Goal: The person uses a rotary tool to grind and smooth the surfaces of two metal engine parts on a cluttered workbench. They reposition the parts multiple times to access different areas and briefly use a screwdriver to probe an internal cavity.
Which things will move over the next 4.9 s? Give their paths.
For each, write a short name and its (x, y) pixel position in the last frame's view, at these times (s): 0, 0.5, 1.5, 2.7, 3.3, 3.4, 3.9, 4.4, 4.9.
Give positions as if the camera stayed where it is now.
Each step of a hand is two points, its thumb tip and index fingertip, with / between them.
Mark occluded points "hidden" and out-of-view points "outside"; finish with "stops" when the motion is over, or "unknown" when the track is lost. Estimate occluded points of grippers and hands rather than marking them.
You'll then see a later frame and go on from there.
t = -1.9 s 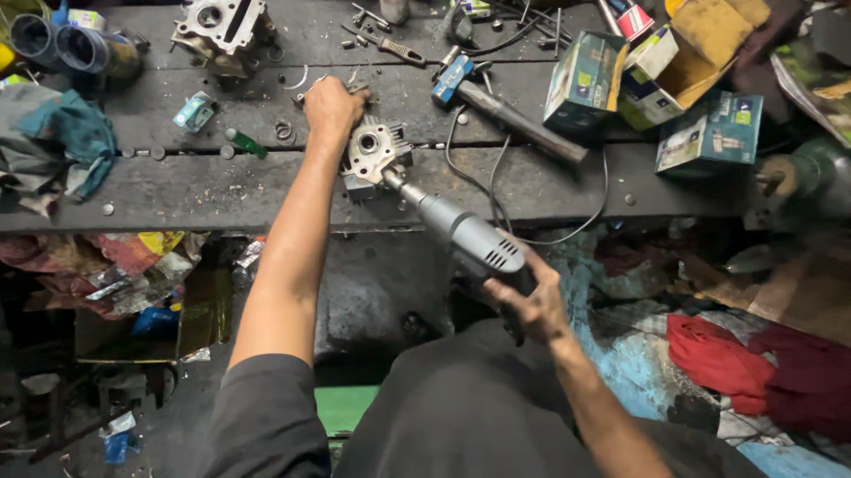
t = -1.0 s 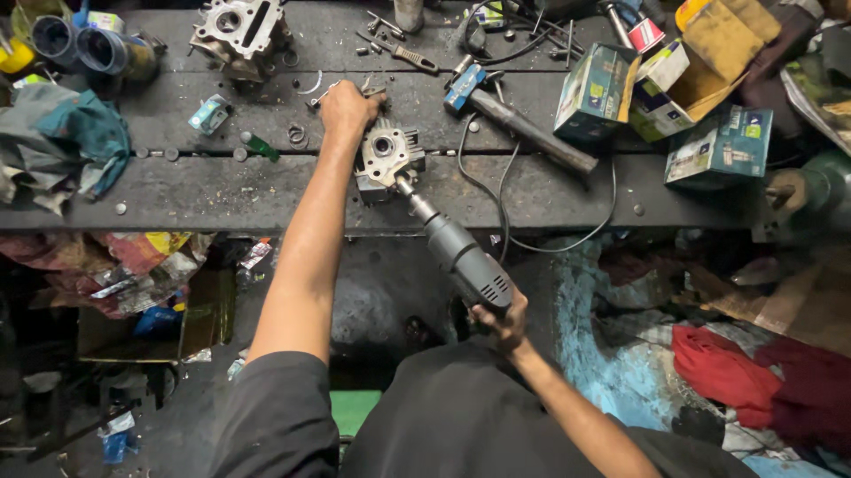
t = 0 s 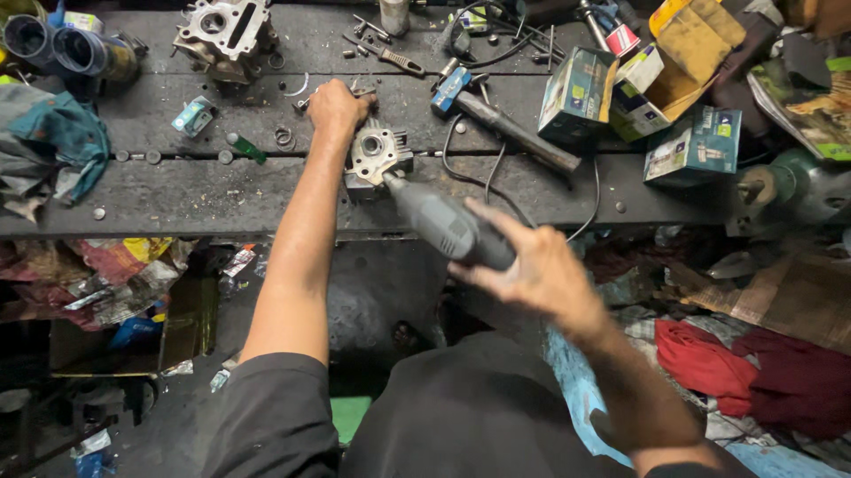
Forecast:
gray corded electric drill: (445, 226) (485, 206) (423, 267) (554, 268) (395, 206) (375, 195) (378, 175) (507, 259) (450, 256)
metal cylinder head with flanged pipe: (376, 157) (375, 154) (371, 153) (370, 162) (352, 201) (343, 206) (339, 191) (357, 186) (353, 158)
left hand: (373, 100)/(341, 100) (371, 98)/(339, 97) (371, 95)/(334, 96) (371, 102)/(337, 101) (314, 184)/(307, 179) (315, 206)/(303, 194) (312, 232)/(309, 220) (352, 121)/(323, 111) (347, 112)/(328, 119)
right hand: (457, 276)/(470, 200) (517, 244)/(509, 196) (425, 315)/(457, 261) (583, 319)/(569, 287) (415, 256)/(420, 204) (401, 244)/(394, 193) (398, 224)/(408, 166) (530, 319)/(554, 263) (472, 309)/(487, 251)

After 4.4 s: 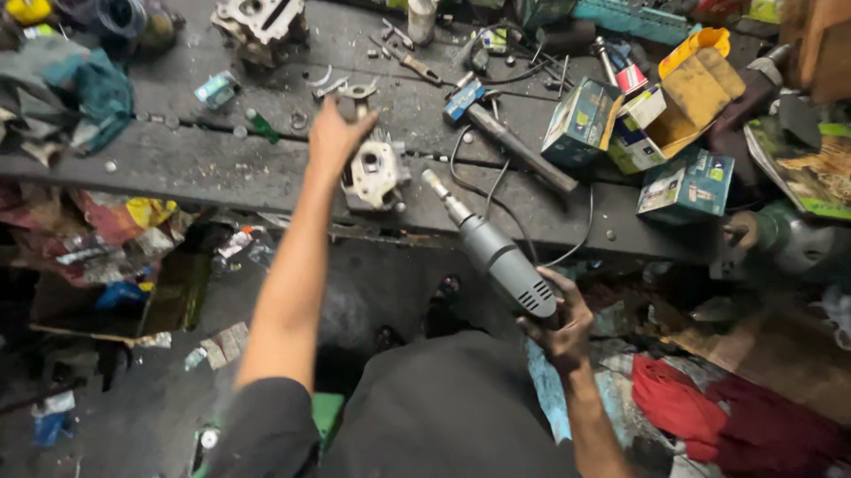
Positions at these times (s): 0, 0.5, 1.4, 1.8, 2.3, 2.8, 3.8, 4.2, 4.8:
gray corded electric drill: (503, 262) (450, 251) (446, 212) (452, 250) (428, 269) (464, 232) (438, 258) (413, 259) (435, 189)
metal cylinder head with flanged pipe: (374, 174) (371, 150) (370, 156) (370, 156) (368, 152) (368, 152) (368, 153) (370, 154) (374, 179)
left hand: (372, 118)/(345, 105) (367, 110)/(348, 114) (367, 108)/(342, 111) (365, 107)/(339, 112) (365, 104)/(336, 111) (365, 104)/(338, 109) (361, 104)/(335, 110) (364, 106)/(339, 110) (324, 147)/(327, 164)
right hand: (518, 319)/(545, 270) (465, 304)/(485, 251) (479, 258)/(476, 198) (476, 285)/(468, 265) (426, 315)/(456, 267) (491, 267)/(484, 259) (444, 302)/(464, 258) (421, 313)/(447, 255) (436, 233)/(464, 183)

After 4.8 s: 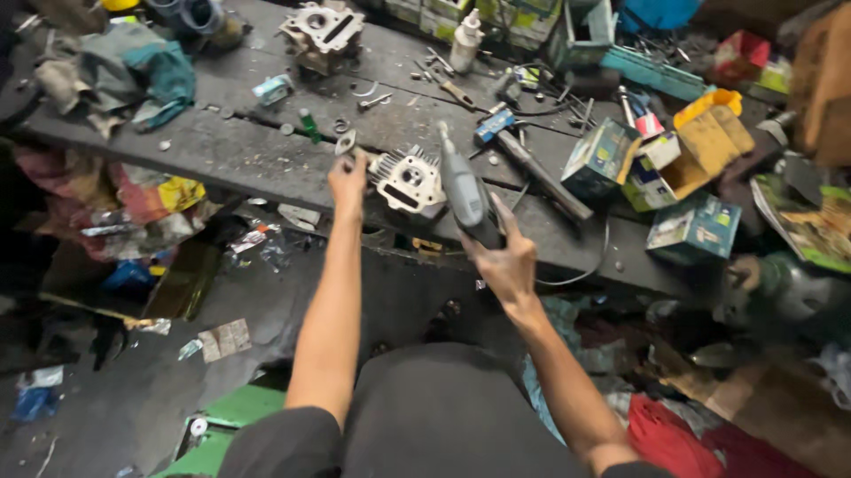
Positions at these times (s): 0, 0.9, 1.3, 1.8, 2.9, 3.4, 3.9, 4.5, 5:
gray corded electric drill: (467, 195) (429, 188) (435, 192) (502, 181) (420, 146) (418, 135) stops
metal cylinder head with flanged pipe: (410, 182) (393, 192) (397, 206) (424, 193) (349, 128) (327, 122) (352, 162) (344, 168) (350, 159)
left hand: (361, 152)/(361, 169) (356, 203)/(361, 206) (348, 204)/(359, 204) (362, 165)/(379, 170) (374, 141)/(370, 110) (316, 120)/(325, 123) (342, 178)/(357, 175) (367, 182)/(378, 178) (362, 177)/(379, 169)
right hand: (461, 235)/(494, 193) (442, 241)/(431, 189) (449, 251)/(442, 185) (496, 235)/(527, 178) (448, 196)/(420, 144) (429, 187)/(418, 137) (369, 167)/(373, 118) (336, 173)/(344, 114) (347, 170)/(364, 90)

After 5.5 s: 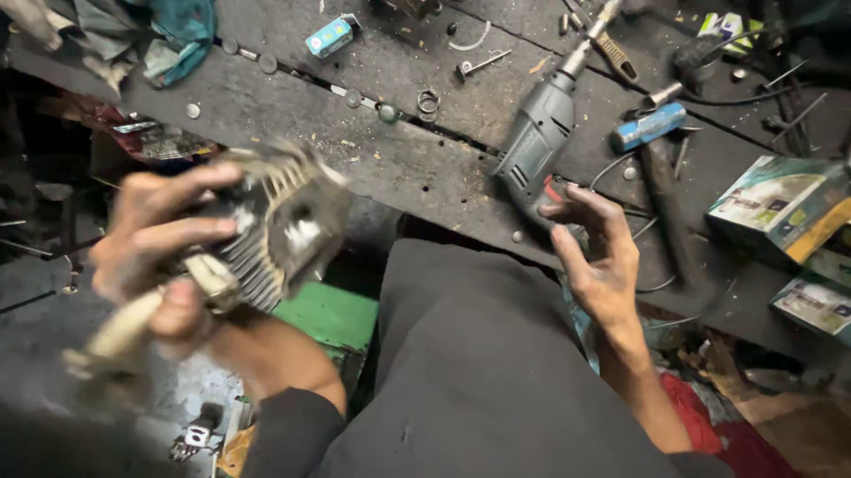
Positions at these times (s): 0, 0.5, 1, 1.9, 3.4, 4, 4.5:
gray corded electric drill: (536, 139) (536, 139) (536, 139) (534, 131) outside (756, 294) (621, 286)
metal cylinder head with flanged pipe: (273, 226) (371, 197) (422, 179) (398, 189) outside stops
metal cylinder head without pipe: outside outside outside outside outside (543, 158) (520, 161)
left hand: (203, 272)/(237, 210) (342, 182)/(363, 157) (353, 167)/(343, 138) (409, 234)/(369, 205) outside (575, 182)/(523, 101) (514, 213)/(466, 111)
right hand: (551, 231)/(571, 190) (541, 248)/(549, 216) (517, 225)/(564, 171) (514, 181)/(572, 123) (713, 401)/(806, 345) (699, 386)/(730, 335) (637, 362)/(666, 293)

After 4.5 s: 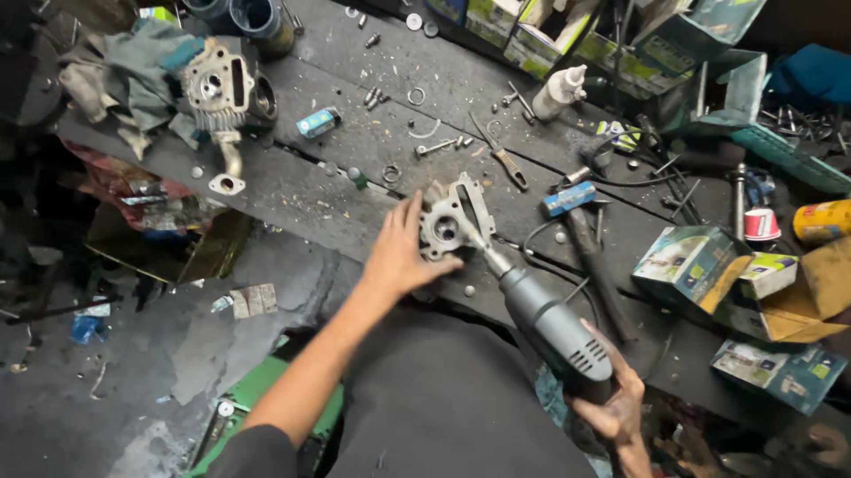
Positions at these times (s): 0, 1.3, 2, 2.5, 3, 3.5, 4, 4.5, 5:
gray corded electric drill: (553, 329) (509, 329) (551, 354) (511, 316) (491, 299) (592, 335) (557, 347) (563, 313) (569, 266)
metal cylinder head without pipe: (455, 222) (447, 221) (444, 227) (445, 219) (438, 222) (442, 220) (464, 204) (451, 191) (446, 186)
left hand: (457, 267)/(416, 190) (426, 169)/(473, 192) (441, 181)/(455, 180) (408, 157)/(460, 183) (413, 158)/(458, 187) (439, 168)/(452, 177) (482, 164)/(480, 156) (458, 146)/(468, 137) (458, 146)/(468, 142)
right hand: (578, 402)/(590, 334) (542, 399)/(539, 307) (557, 419)/(589, 354) (539, 381)/(541, 295) (522, 361)/(515, 269) (594, 410)/(604, 367) (567, 417)/(589, 354) (590, 383)/(602, 311) (602, 327)/(603, 264)

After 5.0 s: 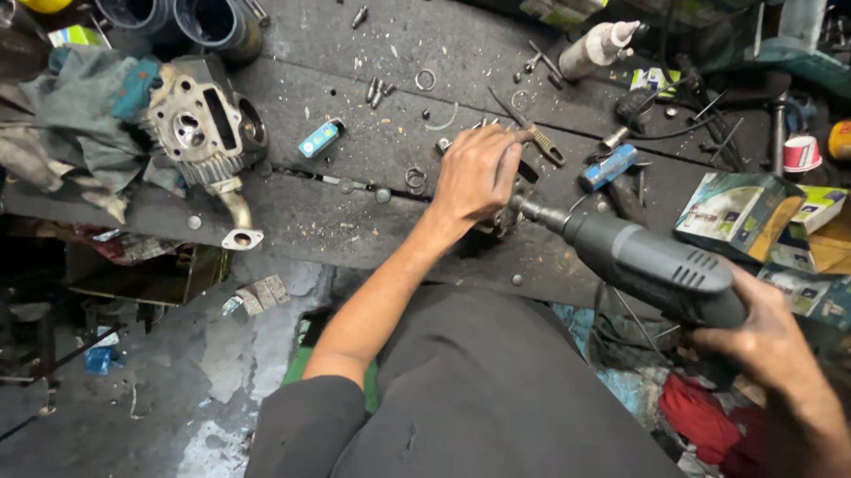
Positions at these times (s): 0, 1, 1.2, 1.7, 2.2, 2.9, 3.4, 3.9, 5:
gray corded electric drill: (648, 266) (598, 310) (578, 334) (649, 293) (656, 267) (674, 214) (623, 281) (670, 267) (645, 313)
metal cylinder head without pipe: (503, 197) (525, 204) (528, 207) (535, 201) (527, 202) (529, 199) (541, 191) (529, 203) (532, 200)
left hand: (515, 148)/(524, 136) (523, 147)/(541, 139) (528, 151)/(541, 143) (531, 148)/(542, 135) (524, 140)/(532, 133) (522, 139)/(531, 132) (531, 130)/(541, 127) (547, 141)/(548, 140) (542, 137)/(540, 135)
right hand: (695, 338)/(690, 262) (646, 388)/(637, 286) (603, 408)/(629, 322) (658, 365)/(687, 306) (693, 337)/(692, 259) (740, 263)/(705, 179) (701, 333)/(639, 244) (728, 326)/(694, 286) (710, 366)/(667, 276)

